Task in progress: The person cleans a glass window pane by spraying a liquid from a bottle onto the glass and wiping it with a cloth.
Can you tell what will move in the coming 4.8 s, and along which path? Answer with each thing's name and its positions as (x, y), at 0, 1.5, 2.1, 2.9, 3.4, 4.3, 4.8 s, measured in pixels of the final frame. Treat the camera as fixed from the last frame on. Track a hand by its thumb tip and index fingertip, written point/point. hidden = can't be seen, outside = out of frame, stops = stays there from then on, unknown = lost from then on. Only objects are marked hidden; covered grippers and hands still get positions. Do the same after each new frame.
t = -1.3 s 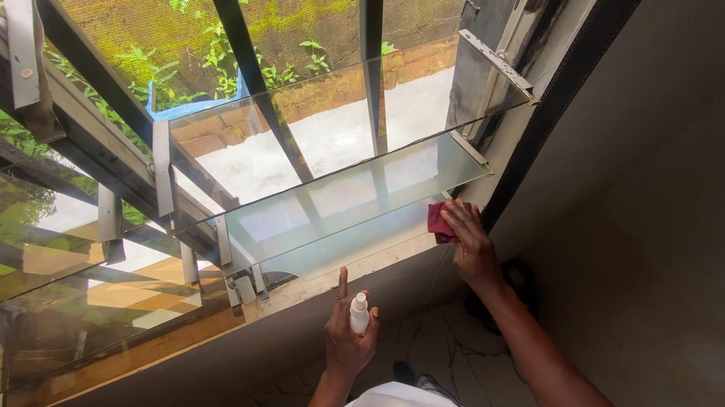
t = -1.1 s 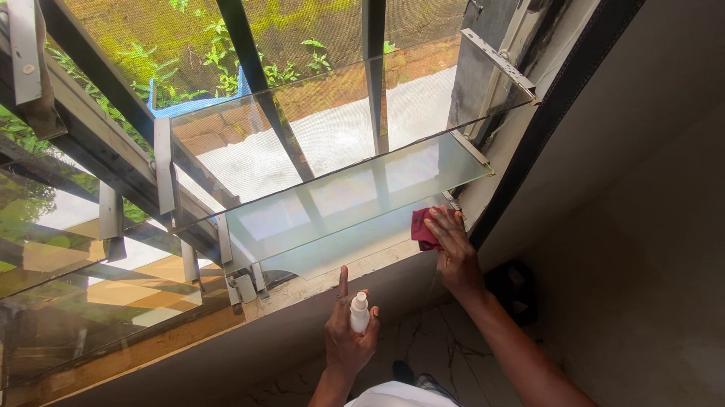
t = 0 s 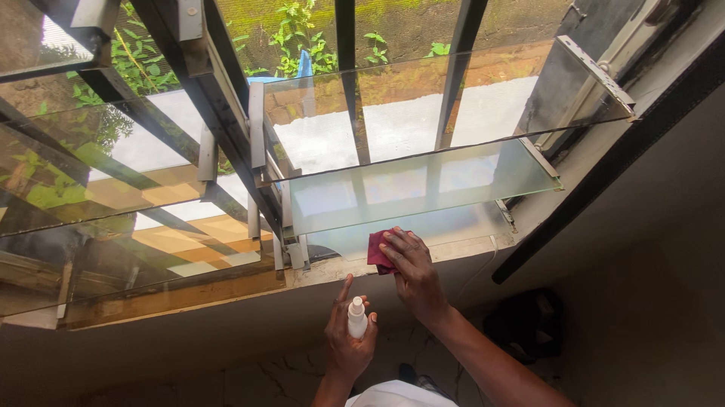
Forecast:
small white spray bottle: (357, 319) (388, 305) (392, 303) (393, 300) (391, 305) (379, 302) (374, 303)
maroon cloth: (382, 251) (452, 220) hidden hidden (375, 232) (323, 240) (326, 234)
left hand: (372, 314)/(363, 302) (402, 305)/(393, 286) (405, 301)/(394, 280) (406, 299)/(394, 280) (402, 303)/(388, 285) (389, 299)/(377, 281) (382, 300)/(373, 280)
right hand: (398, 264)/(384, 244) (471, 236)/(456, 206) (480, 218)/(463, 201) (442, 216)/(436, 205) (399, 239)/(376, 218) (346, 248)/(312, 229) (337, 229)/(327, 228)

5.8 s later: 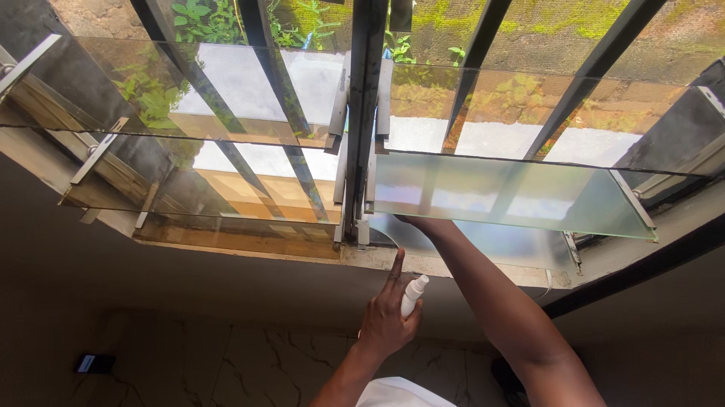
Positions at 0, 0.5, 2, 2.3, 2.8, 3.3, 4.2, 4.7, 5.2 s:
small white spray bottle: (412, 296) (412, 297) (407, 294) (407, 294) (407, 295) (404, 296) (396, 300) (389, 311) (393, 306)
maroon cloth: hidden hidden hidden hidden hidden (454, 235) (405, 235) (374, 227) (405, 242)
left hand: (418, 302)/(416, 279) (420, 303)/(414, 278) (418, 300)/(411, 279) (417, 300)/(410, 279) (417, 300)/(411, 280) (414, 303)/(409, 282) (409, 306)/(405, 285) (401, 319)/(399, 295) (406, 313)/(405, 290)
right hand: (385, 192)/(387, 175) (414, 195)/(411, 185) (485, 211)/(487, 208) (515, 210)/(514, 203) (514, 237)/(508, 219) (464, 245)/(458, 225) (423, 250)/(406, 227) (396, 252)/(371, 224) (430, 263)/(402, 236)

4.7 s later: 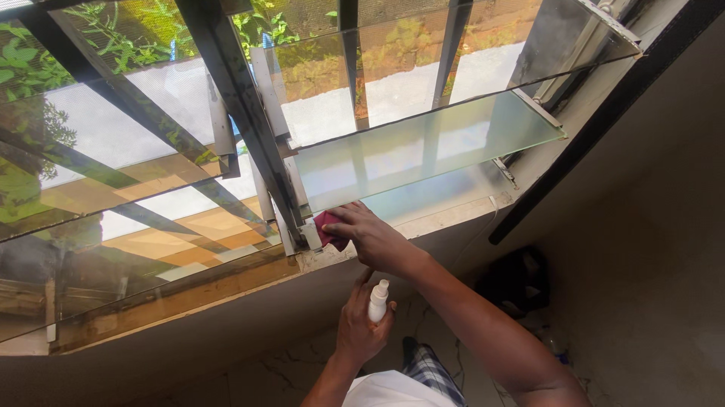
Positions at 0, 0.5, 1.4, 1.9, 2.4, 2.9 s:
small white spray bottle: (378, 302) (379, 296) (407, 281) (415, 275) stops
maroon cloth: (330, 230) (365, 231) (420, 214) (476, 196) (463, 198) (459, 190)
left hand: (391, 304)/(380, 283) (394, 296)/(384, 276) (420, 279)/(413, 262) (428, 274)/(420, 256) stops
right hand: (360, 244)/(325, 228) (396, 239)/(360, 227) (439, 221)/(420, 208) (497, 205)/(477, 189) (484, 207)/(463, 190) (481, 189)/(459, 174)

